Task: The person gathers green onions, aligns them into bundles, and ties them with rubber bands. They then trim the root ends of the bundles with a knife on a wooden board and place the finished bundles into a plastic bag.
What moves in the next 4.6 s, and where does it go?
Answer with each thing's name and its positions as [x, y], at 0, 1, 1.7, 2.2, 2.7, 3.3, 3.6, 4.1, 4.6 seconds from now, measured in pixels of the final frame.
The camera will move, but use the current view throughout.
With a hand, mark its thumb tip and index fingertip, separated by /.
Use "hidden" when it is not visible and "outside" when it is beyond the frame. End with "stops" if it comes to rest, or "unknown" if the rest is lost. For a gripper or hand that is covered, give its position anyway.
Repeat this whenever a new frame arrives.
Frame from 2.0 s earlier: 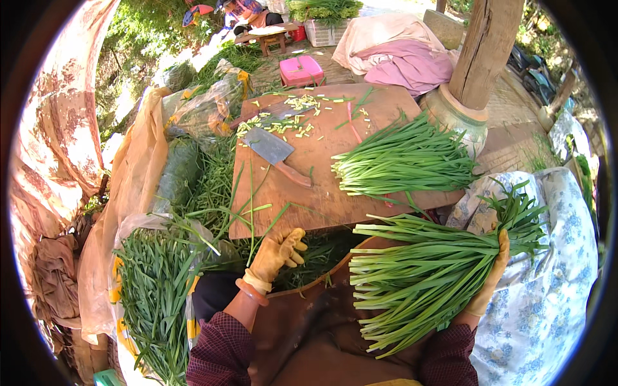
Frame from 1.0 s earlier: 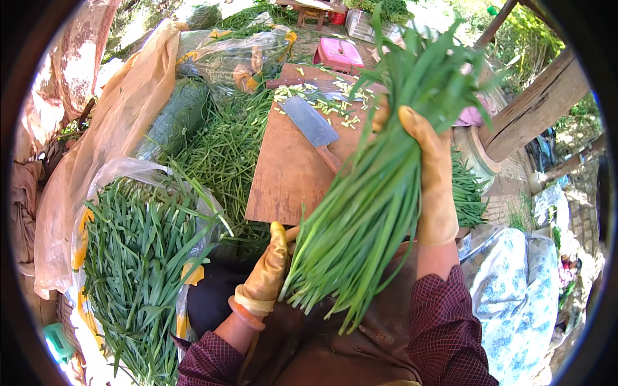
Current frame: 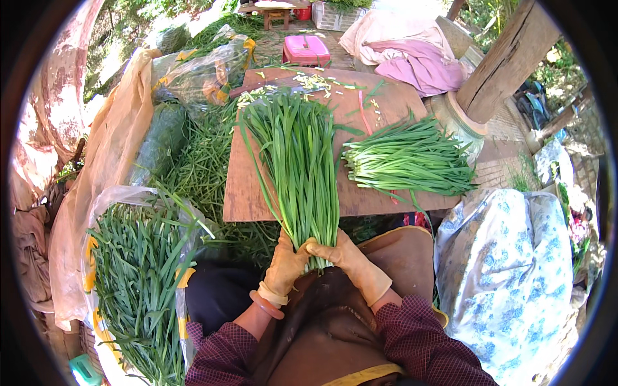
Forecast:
large bunch of green onions: [297, 174] [298, 179] [310, 177] [408, 156] [409, 158] [297, 175] [297, 184] stops
small bunch of green onions: hidden hidden [278, 197] [206, 30] [286, 143] [312, 137] [330, 134] [368, 127] [368, 127]
left hand: [310, 241]/[295, 218] [308, 252]/[297, 223] [282, 255]/[280, 233] [195, 78]/[207, 79] [266, 220]/[240, 187] [331, 264]/[326, 250] [317, 269]/[315, 255] [313, 271]/[310, 264] [313, 273]/[311, 262]
right hand: [308, 246]/[307, 225] [316, 246]/[314, 224] [317, 252]/[319, 211] [378, 202]/[383, 188] [380, 206]/[384, 187] [293, 290]/[290, 257] [307, 271]/[310, 241] [345, 178]/[342, 166] [353, 126]/[347, 134]

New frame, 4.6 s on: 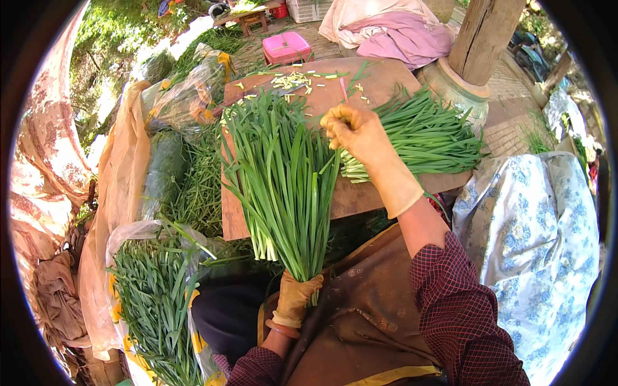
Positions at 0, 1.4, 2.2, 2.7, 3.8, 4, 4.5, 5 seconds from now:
large bunch of green onions: [288, 193] [418, 143] hidden hidden hidden hidden hidden hidden
thick bundle of green onions: [420, 140] [420, 140] [417, 144] [418, 141] [417, 142] [417, 146] [405, 145] [408, 143]
pink tie band: [344, 91] [344, 91] [344, 91] [344, 91] [344, 91] [344, 91] [344, 91] [350, 107]
left hand: [321, 278]/[318, 267] [355, 152]/[366, 116] [382, 176]/[370, 124] [367, 177]/[361, 132] [391, 131]/[364, 111] [393, 163]/[360, 129] [369, 130]/[356, 128] [345, 137]/[355, 138]
right hand: [325, 121]/[324, 131] [469, 186]/[472, 177] [388, 173]/[379, 126] [382, 177]/[370, 121] [381, 175]/[376, 122] [379, 175]/[374, 122] [386, 177]/[372, 128] [387, 178]/[372, 130]

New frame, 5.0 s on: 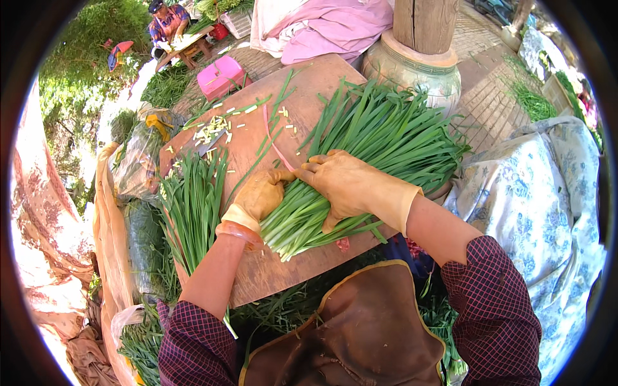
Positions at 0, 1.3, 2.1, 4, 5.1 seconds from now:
thick bundle of green onions: [359, 164] [364, 165] [362, 168] [360, 168] [346, 170]
pink tie band: [274, 145] [271, 141] [243, 169] [259, 158] [253, 157]
left hand: [277, 185]/[291, 180] [280, 169]/[289, 173] [277, 170]/[280, 172] [279, 192]/[275, 181] [247, 212]/[252, 206]

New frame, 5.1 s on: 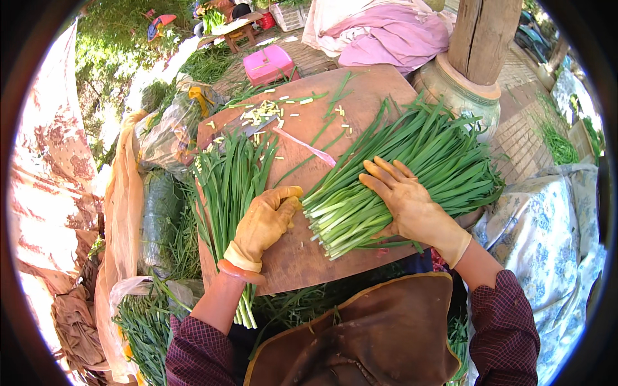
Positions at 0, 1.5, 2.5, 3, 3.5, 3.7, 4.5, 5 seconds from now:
thick bundle of green onions: [398, 179] [412, 179] [417, 177] [425, 189] stops
pink tie band: [309, 148] [318, 132] [369, 189] [373, 199] [367, 200] [364, 195] [362, 207] [370, 222]
left hand: [293, 201]/[297, 196] [318, 152]/[312, 156] [369, 212]/[369, 207] [373, 212]/[378, 210] [372, 223]/[375, 209] [366, 215]/[370, 201] [354, 212]/[359, 200] [364, 220]/[365, 217]
right hand: [377, 234]/[364, 177] [372, 234]/[360, 169] [376, 213]/[364, 162] [386, 263]/[386, 243] [375, 243]/[376, 234] [376, 230]/[377, 223] [365, 197]/[360, 201] [360, 215]/[363, 212]

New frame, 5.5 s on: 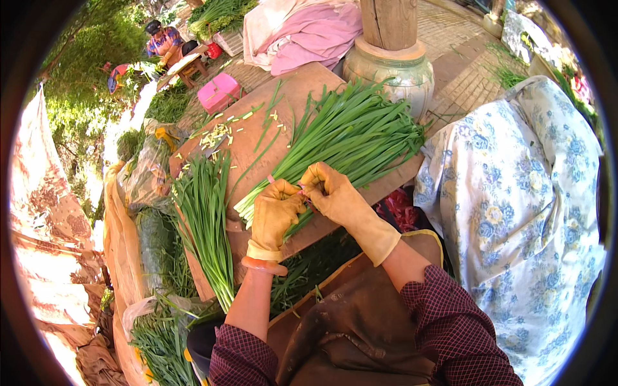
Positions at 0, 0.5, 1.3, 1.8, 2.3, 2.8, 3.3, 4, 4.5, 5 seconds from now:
thick bundle of green onions: [331, 152] [331, 152] [331, 152] [331, 152] [334, 160] [337, 165] [338, 180] [281, 234] [286, 228] [227, 126]
pink tie band: [297, 191] [299, 194] [298, 187] [289, 193] [255, 189] [288, 200] [283, 213] [300, 276] [309, 289] [275, 231]
left hand: [303, 191]/[301, 197] [295, 194]/[296, 198] [288, 195]/[290, 188] [277, 197]/[280, 184] [233, 175]/[243, 178] [241, 155]/[250, 152] [263, 168]/[267, 175] [271, 286]/[299, 270] [289, 273]/[291, 259] [249, 220]/[242, 188]
right hand: [305, 191]/[305, 186] [315, 174]/[319, 174] [280, 184]/[285, 181] [271, 182]/[277, 184] [264, 178]/[276, 192] [281, 187]/[285, 146] [275, 229]/[276, 197] [322, 266]/[341, 238] [290, 268]/[306, 227] [254, 208]/[256, 124]

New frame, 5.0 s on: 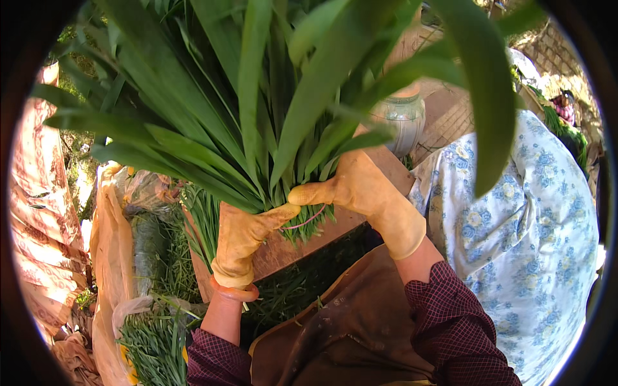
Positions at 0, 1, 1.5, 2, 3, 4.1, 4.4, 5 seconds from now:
thick bundle of green onions: [266, 135] [272, 150] [253, 202] [274, 220] [274, 196] [277, 194] [290, 193] [285, 197]
pink tie band: [304, 222] [294, 221] [324, 237] [326, 221] [324, 189] [320, 207] [323, 215] [329, 217]
left hand: [279, 214]/[271, 189] [284, 195]/[278, 183] [256, 216]/[265, 206] [325, 242]/[332, 244] [314, 192]/[324, 195] [317, 235]/[322, 230] [302, 244]/[306, 233] [338, 244]/[343, 240]
right hand: [300, 195]/[302, 134] [278, 191]/[287, 159] [233, 214]/[223, 155] [307, 184]/[308, 156] [333, 214]/[325, 179] [331, 216]/[328, 183] [336, 226]/[334, 190] [333, 234]/[326, 177]

